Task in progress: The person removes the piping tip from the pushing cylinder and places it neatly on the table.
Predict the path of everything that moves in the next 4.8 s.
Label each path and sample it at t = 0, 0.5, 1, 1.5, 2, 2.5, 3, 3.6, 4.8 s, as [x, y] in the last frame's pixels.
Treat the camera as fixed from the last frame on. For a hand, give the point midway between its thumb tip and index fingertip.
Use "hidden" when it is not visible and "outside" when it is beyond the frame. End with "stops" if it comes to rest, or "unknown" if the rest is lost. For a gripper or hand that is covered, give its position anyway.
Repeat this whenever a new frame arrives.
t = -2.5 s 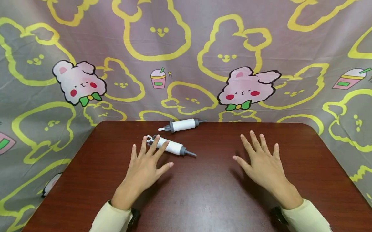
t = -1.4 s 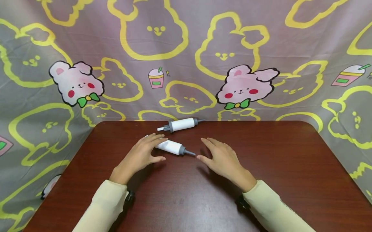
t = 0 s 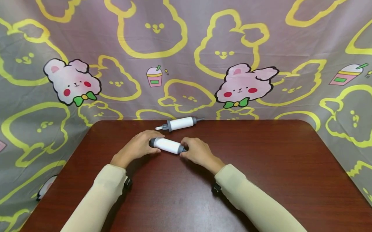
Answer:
white piping cylinder with plunger: [166, 145] [166, 145] [166, 146] [169, 146] [175, 147] [183, 148] [189, 148] [193, 149] [193, 150]
long gray piping tip: [186, 150] [186, 150] [186, 150] [191, 149] [201, 147] [211, 147] [219, 146] [225, 148] [227, 149]
gray screw-on coupler ring: [181, 149] [181, 149] [182, 149] [186, 149] [194, 147] [203, 147] [210, 146] [216, 148] [217, 149]
left hand: [162, 144] [162, 144] [162, 144] [165, 146] [172, 147] [179, 150] [184, 150] [189, 150] [189, 152]
right hand: [180, 151] [180, 151] [182, 150] [185, 149] [194, 148] [202, 148] [208, 147] [213, 148] [214, 151]

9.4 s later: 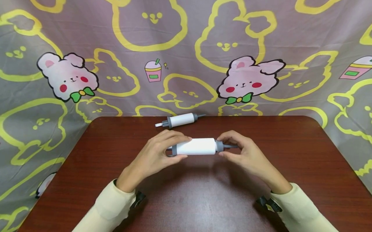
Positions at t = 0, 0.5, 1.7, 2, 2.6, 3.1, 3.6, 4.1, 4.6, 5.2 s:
white piping cylinder with plunger: [193, 147] [192, 147] [192, 147] [191, 146] [184, 145] [177, 141] [168, 141] [167, 138] stops
left hand: [188, 149] [188, 149] [188, 149] [186, 149] [179, 147] [172, 144] [164, 143] [163, 140] stops

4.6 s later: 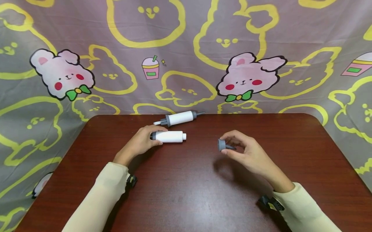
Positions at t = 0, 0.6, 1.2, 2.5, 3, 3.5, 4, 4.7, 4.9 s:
left hand: [165, 138] [164, 137] [163, 137] [173, 139] [193, 143] [207, 144] [214, 145] stops

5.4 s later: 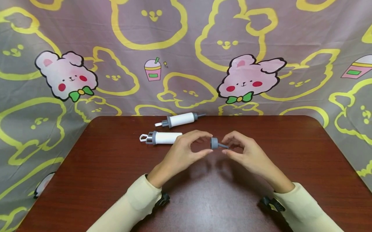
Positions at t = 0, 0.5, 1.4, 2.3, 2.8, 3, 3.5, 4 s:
long gray piping tip: [223, 146] [223, 146] [223, 147] [212, 147] stops

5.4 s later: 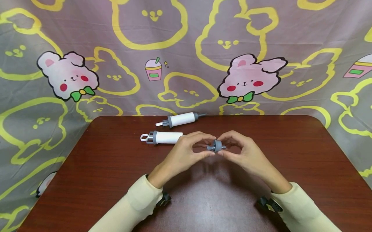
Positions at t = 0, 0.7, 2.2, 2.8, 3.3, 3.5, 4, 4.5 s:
long gray piping tip: [213, 148] [212, 146] [210, 141] [215, 139] stops
gray screw-on coupler ring: [219, 146] [222, 145] [229, 140] [229, 137] [230, 138] stops
left hand: [215, 148] [214, 148] [210, 143] [214, 140] stops
right hand: [218, 147] [223, 146] [230, 141] [231, 137] [232, 137] stops

